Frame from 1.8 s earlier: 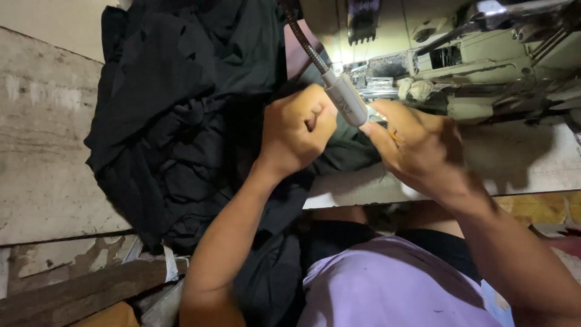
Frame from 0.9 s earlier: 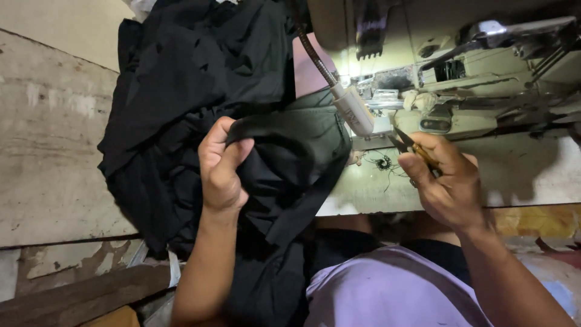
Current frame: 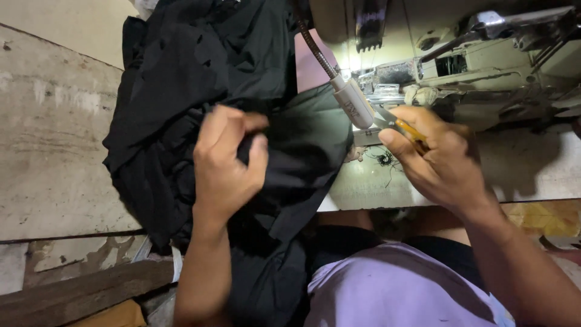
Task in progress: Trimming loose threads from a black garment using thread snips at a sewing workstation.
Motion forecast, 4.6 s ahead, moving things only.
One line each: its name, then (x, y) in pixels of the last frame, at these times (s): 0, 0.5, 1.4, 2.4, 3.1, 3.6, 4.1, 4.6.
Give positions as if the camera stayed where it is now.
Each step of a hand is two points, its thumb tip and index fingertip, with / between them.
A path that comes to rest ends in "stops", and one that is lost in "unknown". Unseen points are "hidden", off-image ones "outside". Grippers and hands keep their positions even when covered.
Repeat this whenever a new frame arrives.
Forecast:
black garment: (295, 173) (311, 186) (307, 187) (303, 177) (306, 183) (308, 187) stops
yellow-handled thread snips: (405, 129) (434, 137) (393, 129) (414, 154) (419, 151) (404, 141) (387, 140) (389, 140)
left hand: (257, 135)/(262, 128) (325, 105)/(315, 121) (332, 108)/(328, 131) (295, 127)/(288, 114) (337, 101)/(330, 110) (341, 109)/(337, 116) stops
right hand: (384, 137)/(387, 118) (418, 145)/(429, 125) (381, 138)/(388, 119) (405, 162)/(406, 143) (409, 156)/(409, 141) (392, 149)/(394, 133) (376, 144)/(376, 131) (376, 147)/(375, 132)

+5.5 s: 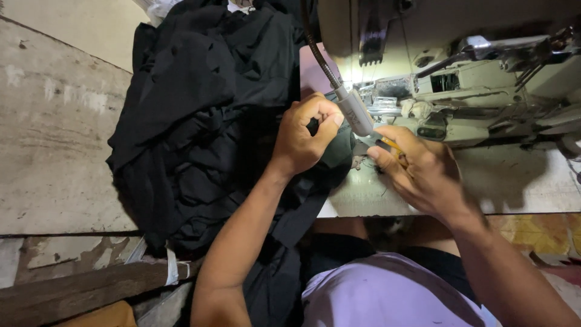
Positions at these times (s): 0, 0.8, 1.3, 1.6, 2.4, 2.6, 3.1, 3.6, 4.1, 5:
black garment: (310, 186) (310, 186) (310, 185) (311, 179) (311, 168) (311, 168) (324, 169) (332, 169) (331, 162) (324, 161)
yellow-handled thread snips: (385, 143) (380, 138) (382, 134) (399, 143) (455, 174) hidden hidden hidden hidden hidden
left hand: (340, 116)/(338, 123) (335, 117)/(333, 122) (330, 116)/(325, 127) (329, 118)/(324, 128) (286, 155)/(286, 152) (289, 165)/(293, 162) (296, 161)/(302, 144) (322, 159)/(332, 130) (306, 174)/(337, 138) (341, 113)/(335, 109)
right hand: (370, 150)/(370, 136) (370, 130)/(373, 122) (371, 141)/(384, 137) (371, 129)/(364, 115) (433, 171)/(436, 187) (397, 162)/(390, 160) (374, 207)/(361, 192) (379, 205)/(379, 203) (373, 174)/(371, 174) (371, 162)/(370, 167)

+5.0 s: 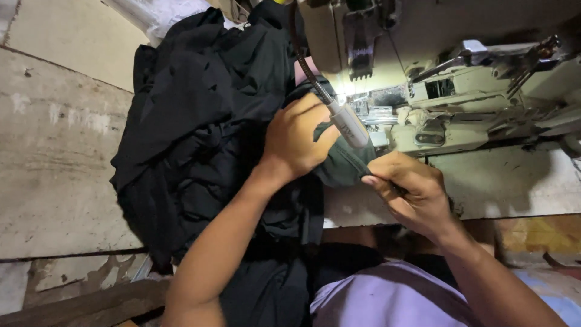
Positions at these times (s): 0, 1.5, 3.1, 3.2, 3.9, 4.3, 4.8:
black garment: (322, 173) (319, 171) (316, 160) (315, 157) (311, 195) (321, 193) (343, 223)
yellow-handled thread snips: hidden hidden hidden hidden (416, 159) (357, 148) (388, 204)
left hand: (337, 124)/(331, 121) (316, 116)/(329, 105) (330, 107)/(323, 97) (327, 105)/(324, 95) (312, 147)/(297, 160) (316, 150)/(296, 169) (340, 207)/(347, 192)

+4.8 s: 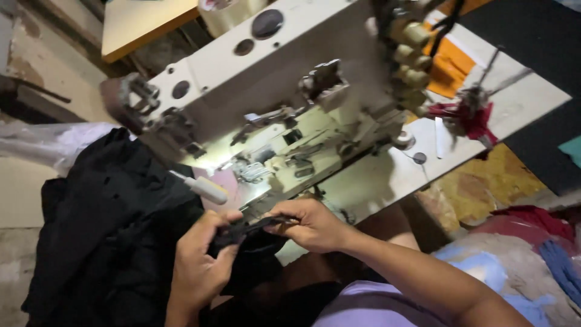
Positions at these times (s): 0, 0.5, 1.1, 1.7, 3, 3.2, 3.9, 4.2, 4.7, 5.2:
black garment: (250, 250) (258, 245) (241, 223) (230, 238) (225, 252) (228, 250) (240, 220) (240, 236) (235, 241) (235, 244)
yellow-handled thread snips: (280, 221) (288, 233) (293, 172) (280, 171) (262, 229) (259, 225) (265, 184) (259, 190) (259, 185) (254, 205)
left hand: (237, 237)/(238, 223) (236, 211)/(242, 204) (219, 179)/(222, 189) (225, 201)/(221, 205) (219, 215)/(225, 214) (222, 211)/(226, 206) (226, 226)/(217, 222) (226, 201)/(228, 211) (227, 192)/(226, 196) (228, 198)/(225, 204)
right hand: (268, 229)/(265, 228) (278, 234)/(282, 237) (271, 175)/(272, 177) (255, 172)/(255, 174) (245, 218)/(239, 223) (245, 213)/(235, 215) (245, 184)/(246, 186) (240, 190)/(246, 198) (237, 187)/(245, 190) (241, 209)/(244, 213)

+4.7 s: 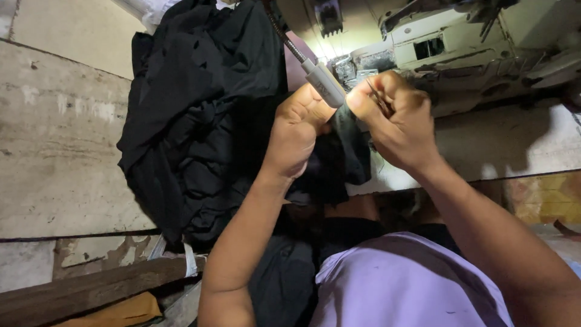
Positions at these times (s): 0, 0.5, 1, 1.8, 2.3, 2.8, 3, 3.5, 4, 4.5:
black garment: (334, 159) (327, 161) (326, 162) (322, 166) (329, 145) (333, 137) (332, 138) (329, 138) (327, 141) (326, 142)
yellow-handled thread snips: (380, 101) (369, 123) (365, 122) (358, 138) (430, 104) (413, 81) (411, 83) (407, 86) (419, 91) (401, 89)
left hand: (346, 98)/(345, 102) (335, 107)/(330, 113) (334, 109)/(328, 117) (325, 107)/(327, 117) (319, 99)/(308, 112) (338, 95)/(343, 87) (327, 92)/(341, 92) (328, 88)/(342, 92) (334, 93)/(343, 92) (321, 83)/(341, 85)
right hand: (352, 96)/(359, 103) (351, 124)/(352, 130) (346, 122)/(351, 134) (349, 144)/(348, 144) (399, 97)/(398, 110) (388, 76)/(398, 90) (387, 79)/(395, 91) (384, 81)/(389, 93) (391, 79)/(403, 84) (380, 78)/(386, 93)

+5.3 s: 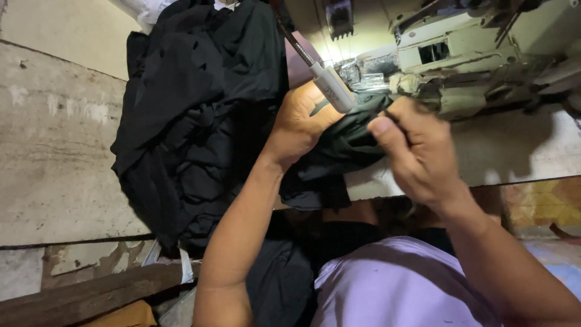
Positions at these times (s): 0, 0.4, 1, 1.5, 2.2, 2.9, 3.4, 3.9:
yellow-handled thread snips: (392, 122) (382, 117) (383, 116) (391, 121) (381, 116) (377, 114) (379, 110) (399, 107)
left hand: (349, 105)/(351, 101) (351, 109)/(349, 109) (352, 109)/(344, 113) (352, 110)/(346, 112) (353, 111)/(352, 108) (354, 110)/(349, 109) (353, 112)/(348, 110) (346, 108)/(355, 90)
right hand: (377, 120)/(389, 142) (366, 115)/(371, 129) (365, 112)/(371, 129) (371, 104)/(375, 120) (361, 112)/(371, 124) (361, 113)/(372, 127) (360, 109)/(370, 122) (362, 114)/(372, 90)

